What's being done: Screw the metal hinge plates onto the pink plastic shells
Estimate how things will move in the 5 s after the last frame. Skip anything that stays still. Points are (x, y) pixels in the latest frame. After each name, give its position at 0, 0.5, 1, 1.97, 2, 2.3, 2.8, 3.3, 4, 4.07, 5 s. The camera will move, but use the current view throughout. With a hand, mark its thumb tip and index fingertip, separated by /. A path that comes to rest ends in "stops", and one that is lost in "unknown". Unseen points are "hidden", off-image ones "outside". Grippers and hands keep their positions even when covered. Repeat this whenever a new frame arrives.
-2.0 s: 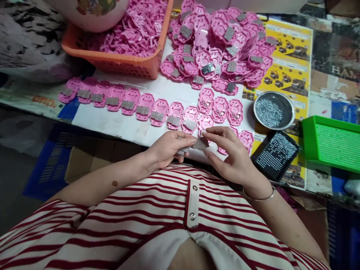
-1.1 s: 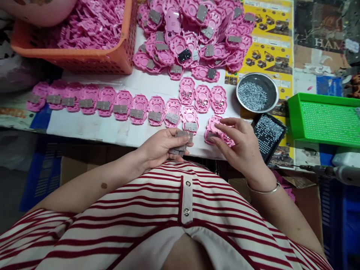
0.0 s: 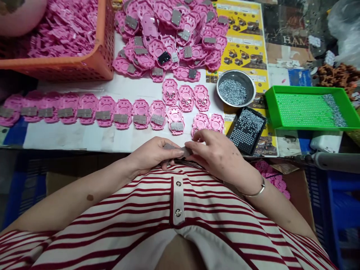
stack of metal hinge plates: (171, 148) (169, 152) (167, 150) (163, 147) (163, 147) (160, 143) (162, 136) (159, 137) (155, 137) (156, 137) (155, 133)
metal hinge plate: (185, 151) (215, 132) stops
metal hinge plate: hidden hidden hidden (171, 136) (171, 135) (171, 126) (207, 102) (203, 100) stops
metal hinge plate: hidden hidden hidden hidden hidden hidden hidden (169, 125) (167, 125) (167, 125) (191, 99)
left hand: (189, 152)/(184, 155) (181, 144)/(180, 144) (168, 116)/(183, 142) (170, 130)/(175, 140) (170, 131)/(175, 140) (171, 128)/(170, 135) (169, 127)/(171, 127) (172, 121)/(169, 131) (166, 118)/(168, 126) (167, 121)/(168, 126) (161, 123)/(163, 114)
right hand: (190, 152)/(189, 143) (216, 137)/(221, 127) (173, 149)/(168, 139) (168, 132)/(173, 132) (168, 131)/(173, 132) (171, 121)/(175, 122) (205, 99)/(204, 101) (171, 120)/(174, 125) (178, 133)/(166, 129) (180, 131)/(167, 126) (190, 103)/(190, 92)

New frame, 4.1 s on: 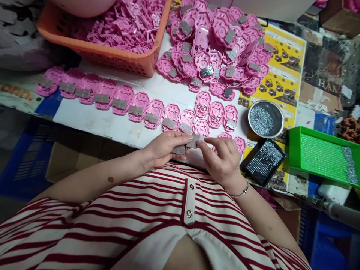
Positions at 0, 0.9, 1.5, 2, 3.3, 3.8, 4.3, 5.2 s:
electric screwdriver: (339, 212) (339, 212) (339, 212) (339, 212) (339, 212) (339, 212) outside (332, 233)
metal hinge plate: (195, 141) (218, 119) (216, 121) stops
metal hinge plate: hidden hidden (187, 133) hidden (201, 111) stops
left hand: (195, 137)/(194, 141) (188, 137)/(192, 128) (187, 133)/(188, 133) (192, 155)/(188, 157) outside unknown
right hand: (204, 149)/(195, 143) (216, 122)/(219, 111) (187, 135)/(186, 141) (189, 161)/(180, 147) (222, 124)/(224, 109) unknown

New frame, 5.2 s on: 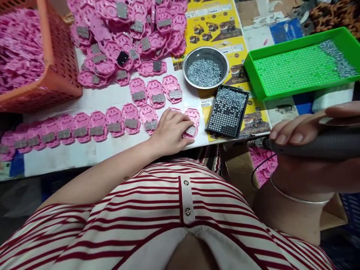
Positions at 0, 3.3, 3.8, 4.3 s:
electric screwdriver: (321, 143) (310, 132) (313, 132) (305, 148)
left hand: (194, 138)/(195, 125) (196, 134)/(194, 130) (195, 134)/(194, 129) (210, 137)/(214, 131)

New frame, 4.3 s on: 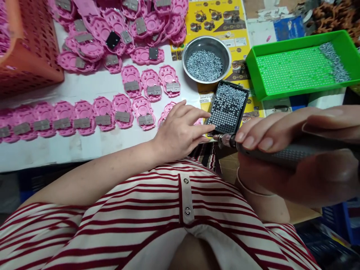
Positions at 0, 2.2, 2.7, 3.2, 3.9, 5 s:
electric screwdriver: (301, 150) (302, 155) (286, 142) (285, 125) (269, 109) hidden
left hand: (207, 135)/(212, 128) (190, 133)/(188, 136) (193, 130)/(190, 133) (192, 130)/(190, 134) (191, 128)/(190, 133) (189, 126)/(189, 131)

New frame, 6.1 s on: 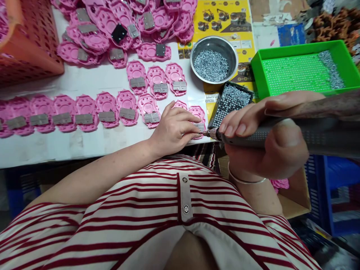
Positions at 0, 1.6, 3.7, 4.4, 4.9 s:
electric screwdriver: (295, 136) (288, 121) hidden (332, 119) (333, 122)
left hand: (200, 131)/(200, 133) (197, 128)/(197, 133) (199, 135)/(200, 120) (200, 137)/(198, 126) (198, 137)/(198, 126)
right hand: (287, 116)/(259, 133) (244, 119)/(241, 100) unknown

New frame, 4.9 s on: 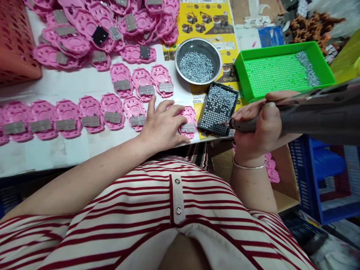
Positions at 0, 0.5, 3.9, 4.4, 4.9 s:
electric screwdriver: (304, 116) (309, 126) hidden (257, 121) hidden
left hand: (189, 137)/(188, 126) (189, 137)/(189, 123) (186, 131)/(185, 134) stops
right hand: (264, 107)/(264, 94) (281, 109)/(284, 96) unknown

